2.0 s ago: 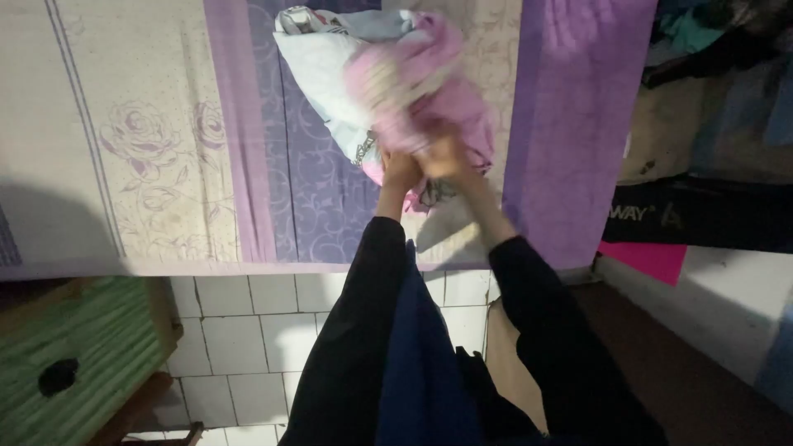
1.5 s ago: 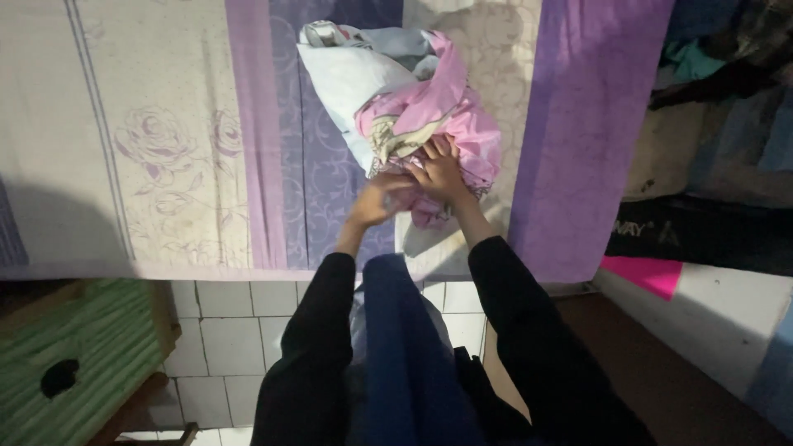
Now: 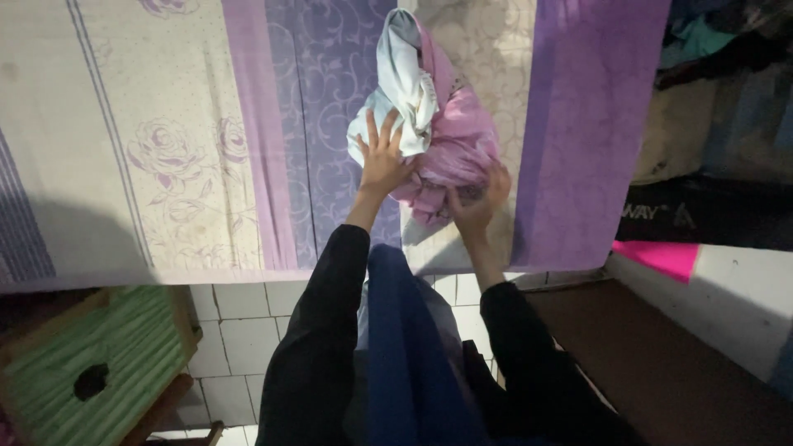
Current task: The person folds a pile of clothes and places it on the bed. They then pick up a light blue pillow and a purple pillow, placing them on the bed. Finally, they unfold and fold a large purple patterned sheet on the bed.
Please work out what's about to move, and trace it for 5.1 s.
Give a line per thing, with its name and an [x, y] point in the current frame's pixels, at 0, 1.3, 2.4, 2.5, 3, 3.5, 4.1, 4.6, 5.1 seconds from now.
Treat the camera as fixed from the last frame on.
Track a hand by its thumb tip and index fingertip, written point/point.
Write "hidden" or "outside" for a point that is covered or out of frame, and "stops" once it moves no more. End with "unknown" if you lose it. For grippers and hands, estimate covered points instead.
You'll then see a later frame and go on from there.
pink and white cloth bundle: [428, 130] [508, 247] outside outside outside outside [756, 123] [704, 96] [658, 105]
left hand: [419, 163]/[406, 123] [465, 293]/[456, 244] [746, 333]/[781, 285] [762, 324]/outside outside [771, 215]/outside [698, 167]/[703, 135] [658, 144]/[664, 113] [659, 154]/[645, 120]
right hand: [445, 182]/[487, 160] [581, 262]/[559, 244] outside outside outside outside [782, 135]/[769, 137] [738, 102]/[734, 103] [676, 131]/[675, 124]

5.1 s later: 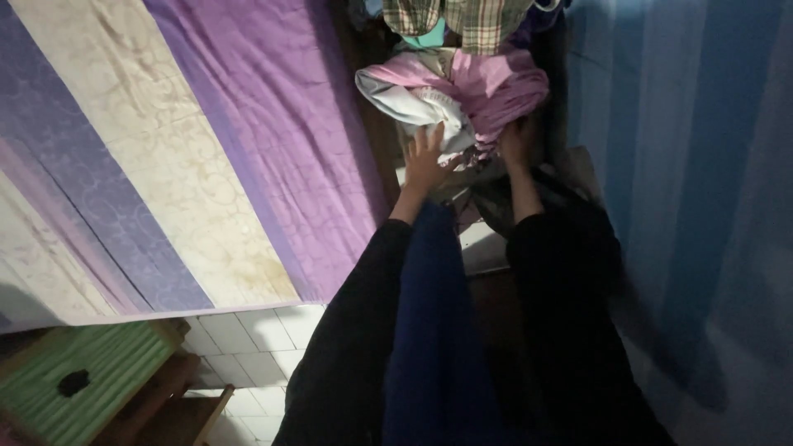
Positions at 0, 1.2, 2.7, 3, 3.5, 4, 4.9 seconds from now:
pink and white cloth bundle: [456, 99] [436, 144] [436, 144] hidden hidden hidden hidden
left hand: [465, 160]/[442, 121] [412, 205]/[405, 182] [203, 426]/[201, 407] outside/[173, 438] outside outside outside
right hand: [520, 111]/[522, 101] [422, 184]/[429, 148] [207, 357]/[199, 343] [149, 389]/[147, 378] [52, 406]/[53, 397] [27, 433]/[31, 423] outside

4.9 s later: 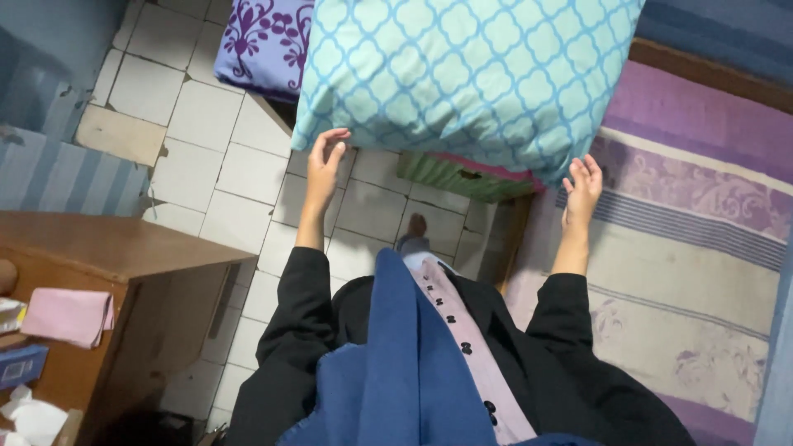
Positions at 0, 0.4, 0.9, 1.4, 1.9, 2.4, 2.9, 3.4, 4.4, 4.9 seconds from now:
light blue patterned pillow: [465, 68] [465, 68] [466, 58] [463, 53] [461, 51] [462, 37] [456, 31] [451, 21] stops
purple patterned sheet: [266, 40] [266, 40] [266, 40] [266, 40] [266, 40] [266, 40] [266, 40] [292, 47] [301, 59] [272, 45]
left hand: [342, 142]/[345, 129] [331, 69]/[322, 55] [355, 34]/[316, 26] [354, 25]/[331, 31] [349, 13]/[328, 24] [315, 14]/[310, 23] [250, 33]/[254, 32] [242, 43]/[242, 38] [266, 29]/[255, 41] [231, 23]/[244, 32]
right hand: [572, 165]/[588, 157] [592, 111]/[627, 108] [585, 76]/[611, 90] [582, 81]/[595, 95] [592, 76]/[607, 98] [560, 63]/[592, 43] [392, 22]/outside [286, 19]/outside [319, 65]/[351, 74] [284, 21]/[300, 35]

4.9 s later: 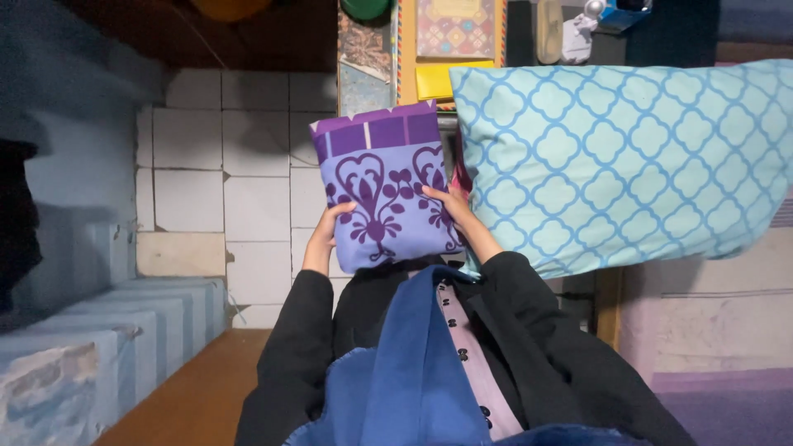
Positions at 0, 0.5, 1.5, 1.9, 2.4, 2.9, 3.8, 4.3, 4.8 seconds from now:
purple patterned sheet: [387, 188] [418, 161] [590, 239] [670, 312] [720, 371] [783, 386] outside outside outside
left hand: [363, 200]/[360, 189] [379, 183]/[384, 168] [548, 219]/[542, 194] [650, 286]/[637, 256] [726, 350]/[705, 309] outside/[772, 318] outside outside outside
right hand: [420, 184]/[426, 182] [465, 181]/[475, 160] [620, 288]/[650, 281] [684, 362]/[710, 358] [720, 417]/[737, 415] [785, 431]/[789, 433] outside outside outside

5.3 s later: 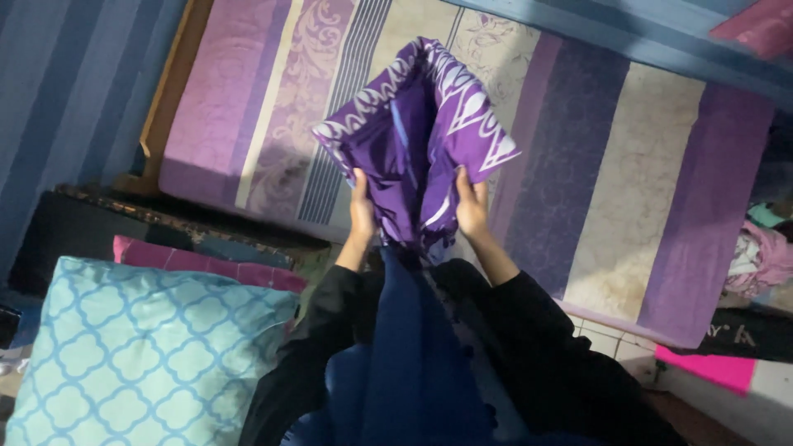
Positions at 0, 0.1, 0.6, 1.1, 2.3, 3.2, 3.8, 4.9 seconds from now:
purple patterned sheet: [416, 146] [419, 144] [443, 142] [435, 157] [466, 152] [466, 147] [466, 146] [477, 162]
left hand: [353, 169]/[372, 165] [341, 169]/[358, 164] [341, 157]/[364, 153] [384, 154]/[415, 159] [365, 102]/[370, 100] [430, 182]/[426, 156] [429, 186]/[425, 160] [421, 152]/[402, 151]
right hand: [466, 171]/[463, 158] [493, 162]/[491, 151] [546, 136]/[549, 123] [431, 197]/[463, 138] [576, 173]/[577, 174] [529, 161]/[543, 165] [540, 155]/[543, 146] [518, 230]/[520, 231]

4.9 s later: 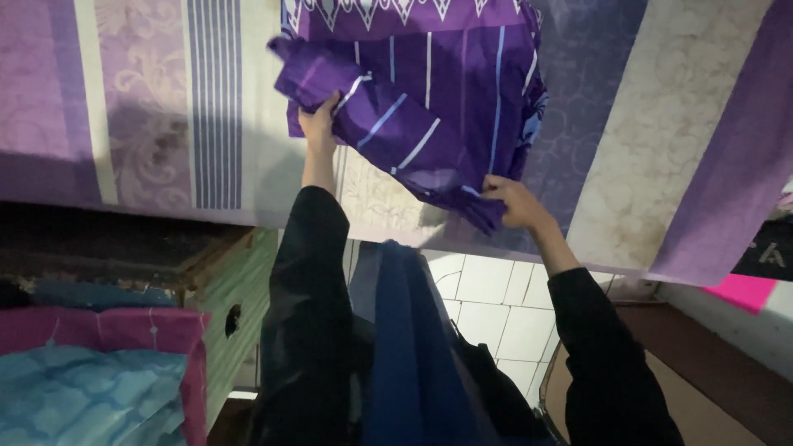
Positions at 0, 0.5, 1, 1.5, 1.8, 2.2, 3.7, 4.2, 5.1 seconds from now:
purple patterned sheet: [415, 105] [412, 129] [411, 153] [411, 154] [409, 160] [410, 162] [410, 175] [409, 179] [417, 151]
left hand: [335, 93]/[310, 92] [325, 137]/[311, 126] [331, 216]/[320, 211] [316, 226]/[282, 228] [338, 218]/[306, 212] [341, 216]/[335, 213] [342, 196]/[370, 192] [318, 181]/[332, 179] [298, 106]/[311, 95]
right hand: [477, 209]/[480, 209] [496, 222]/[503, 218] [494, 246]/[494, 237] [488, 252]/[475, 226] [472, 219]/[499, 204] [482, 220]/[487, 216] [490, 221]/[479, 219] [494, 211]/[479, 211] [548, 127]/[526, 126]

